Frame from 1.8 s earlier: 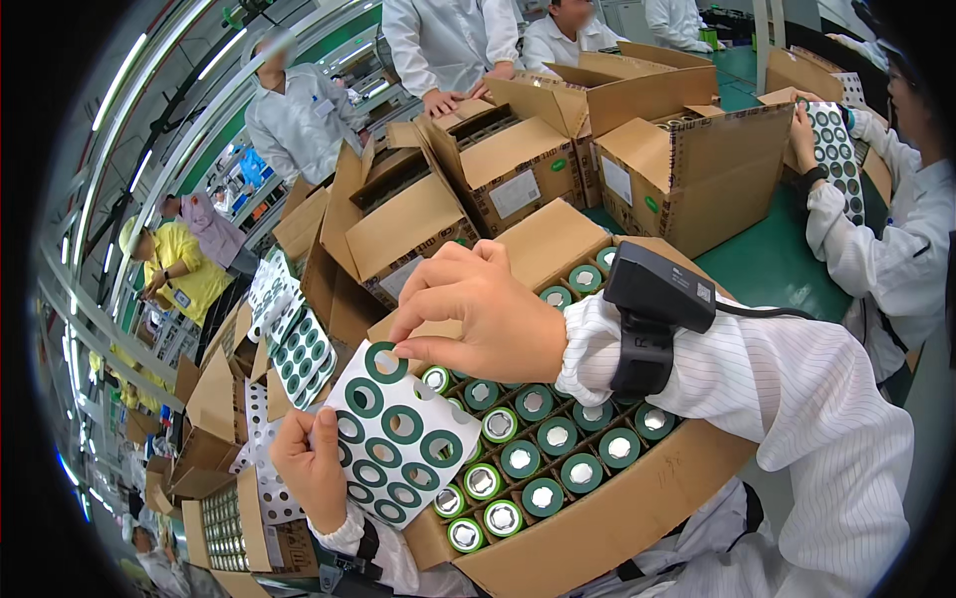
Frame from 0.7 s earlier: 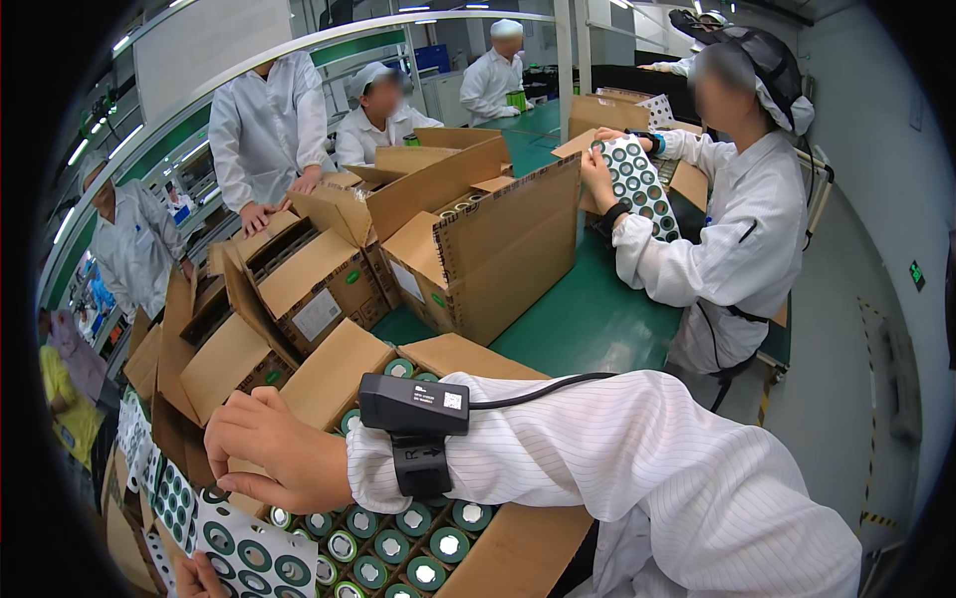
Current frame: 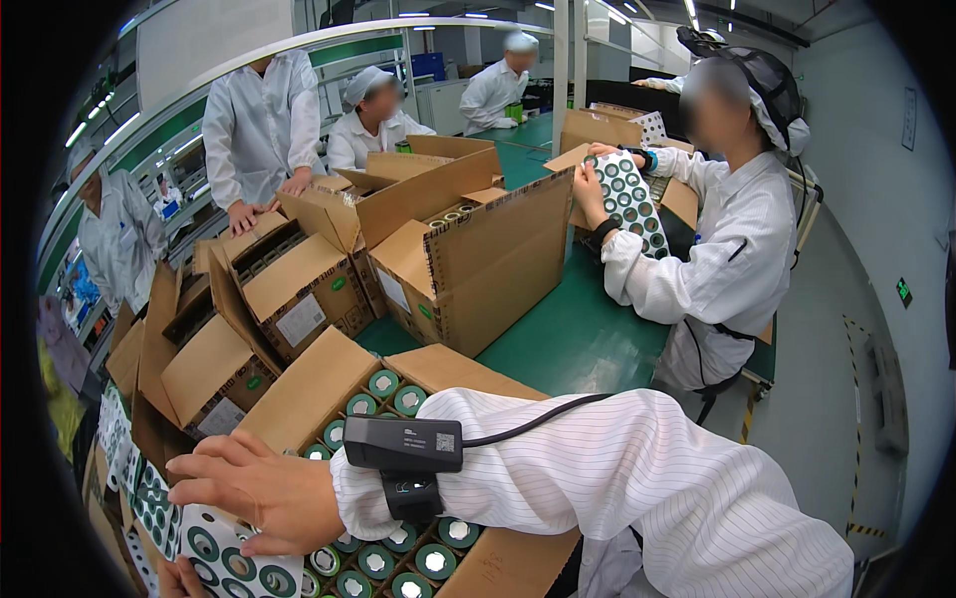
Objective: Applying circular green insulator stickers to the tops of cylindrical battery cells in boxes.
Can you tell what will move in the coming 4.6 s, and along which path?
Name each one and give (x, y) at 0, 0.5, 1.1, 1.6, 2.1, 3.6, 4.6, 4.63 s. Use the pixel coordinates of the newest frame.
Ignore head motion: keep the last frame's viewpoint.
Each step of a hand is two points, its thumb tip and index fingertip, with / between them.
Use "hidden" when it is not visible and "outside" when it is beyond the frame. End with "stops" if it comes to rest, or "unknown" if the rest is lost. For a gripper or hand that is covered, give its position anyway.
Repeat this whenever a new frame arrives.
white sheet of green ring stickers: (239, 559) (272, 564) (279, 559) (273, 561) (276, 558) (278, 559) (267, 541) (266, 540)
green ring insulator sticker: (180, 474) (173, 457) (222, 453) (217, 452) (219, 454) stops
left hand: (181, 560)/(194, 578) (218, 530)/(228, 554) (224, 532)/(230, 538) stops
right hand: (260, 546)/(181, 497) (241, 516)/(198, 458) (287, 503)/(243, 448) (288, 508)/(244, 449) (284, 511)/(243, 448) (284, 511)/(236, 455) stops

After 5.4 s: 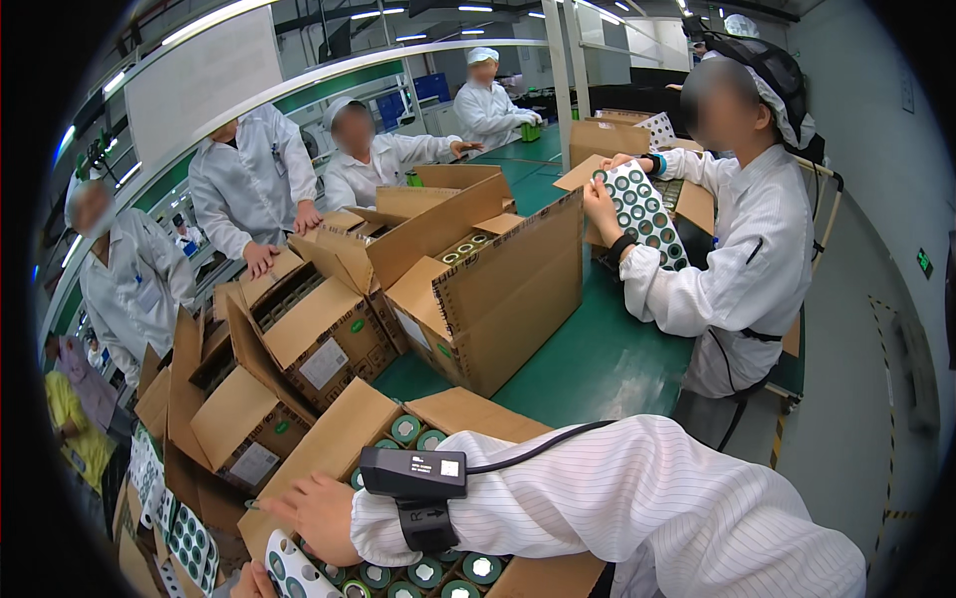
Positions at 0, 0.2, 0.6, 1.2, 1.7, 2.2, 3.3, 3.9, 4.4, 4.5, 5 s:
white sheet of green ring stickers: (299, 573) (298, 574) (300, 573) (299, 573) (299, 572) (299, 573) (301, 571) (322, 591) outside outside outside
green ring insulator sticker: (253, 503) (253, 503) (252, 504) (251, 504) (251, 503) (250, 503) (254, 501) (277, 499) (321, 554) (320, 556) (367, 586)
left hand: (259, 568)/(262, 565) (257, 569)/(263, 571) (260, 569)/(262, 566) (261, 568)/(262, 564) (259, 567)/(264, 568) (257, 567)/(265, 578) (261, 565)/(265, 565) (263, 560)/(275, 579) (226, 579)/(276, 587) (230, 576)/(281, 585) (232, 573)/(285, 580)

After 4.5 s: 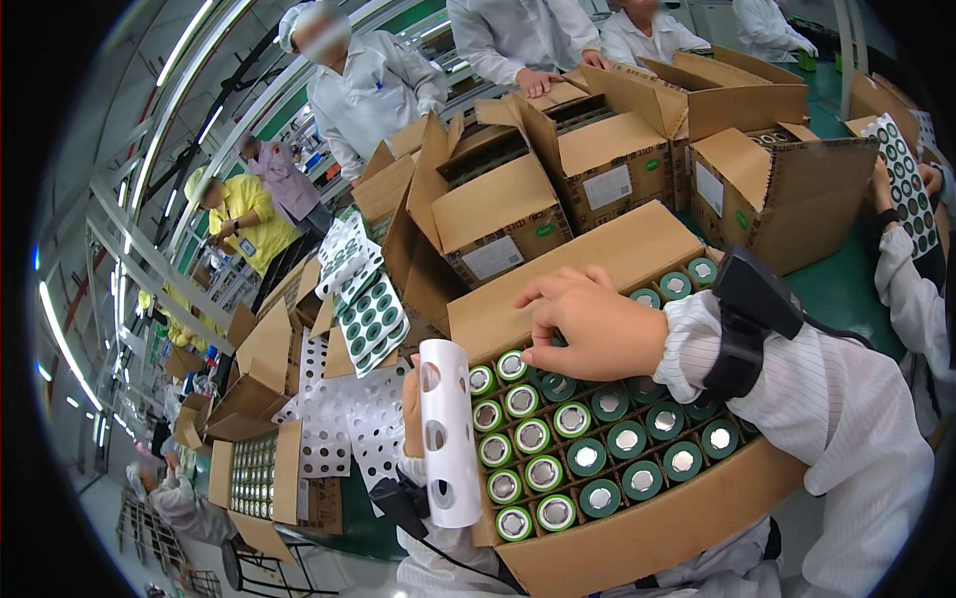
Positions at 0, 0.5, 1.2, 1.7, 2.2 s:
white sheet of green ring stickers: (447, 432) (467, 428) (470, 432) (482, 428) (483, 429)
green ring insulator sticker: (542, 366) (571, 416) stops
left hand: (417, 359)/(470, 384) (426, 355)/(479, 380) (420, 355)/(478, 374) (428, 352)/(484, 367) (426, 354)/(483, 365)
right hand: (532, 361)/(562, 351) (547, 404)/(576, 386) (572, 410)/(578, 401) (578, 406)/(585, 395) (576, 406)/(583, 394)

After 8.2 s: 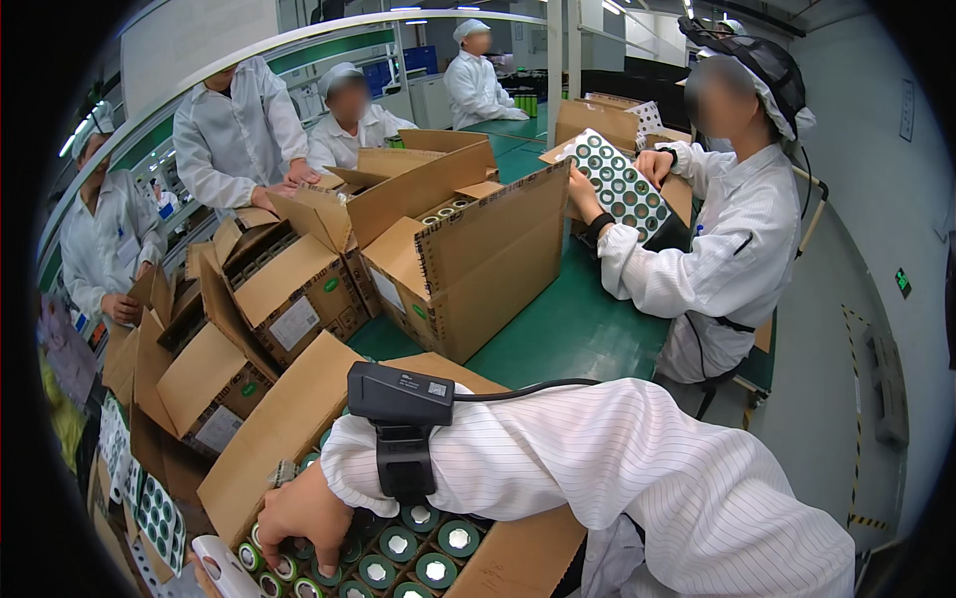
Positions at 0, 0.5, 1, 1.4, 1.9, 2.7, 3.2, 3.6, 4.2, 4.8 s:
white sheet of green ring stickers: hidden hidden (256, 558) (278, 527) (287, 514) (283, 535) (260, 572) (244, 566) (241, 577) (241, 579)
green ring insulator sticker: hidden hidden hidden (236, 492) (246, 472) (230, 492) (218, 540) (204, 523) (194, 536) (199, 543)
right hand: (338, 573)/(284, 563) (341, 573)/(284, 561) (290, 521)/(275, 477) (291, 503)/(296, 473) (301, 480)/(298, 466) (289, 449)/(265, 442) (267, 567)/(230, 507) (249, 564)/(213, 505) (236, 551)/(200, 510) (246, 559)/(196, 515)

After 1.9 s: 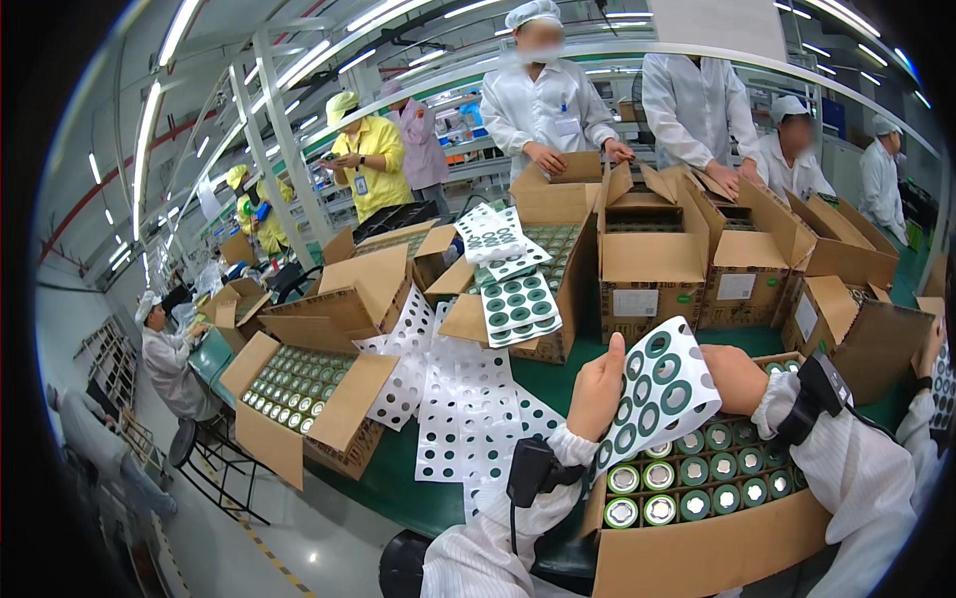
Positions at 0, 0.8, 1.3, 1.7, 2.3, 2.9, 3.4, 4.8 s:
white sheet of green ring stickers: (654, 392) (658, 399) (613, 405) (613, 392) (614, 395) (612, 396) (611, 406) (614, 439)
green ring insulator sticker: (657, 344) (665, 344) (608, 362) (616, 343) (611, 343) (607, 350) (613, 357) (639, 390)
left hand: (613, 338)/(627, 376) (622, 334)/(621, 369) (592, 332)/(575, 364) (576, 339)/(565, 357) (579, 343)/(570, 344) (578, 348)/(571, 355) (592, 347)/(583, 355) (623, 377)/(613, 387)
right hand: (688, 380)/(686, 372) (723, 356)/(709, 339) (636, 406)/(650, 352) (630, 393)/(641, 340) (648, 378)/(649, 335) (642, 388)/(648, 334) (631, 422)/(626, 364) (645, 377)/(648, 377)

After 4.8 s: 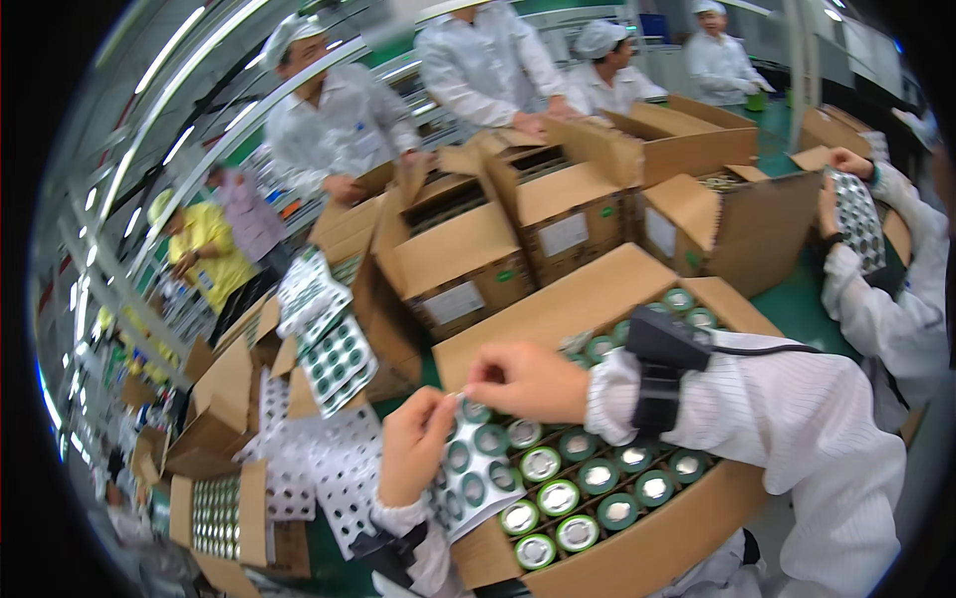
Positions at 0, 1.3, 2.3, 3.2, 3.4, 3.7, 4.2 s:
white sheet of green ring stickers: (472, 468) (379, 491) (390, 485) stops
left hand: (451, 401)/(449, 413) (311, 422)/(333, 441) stops

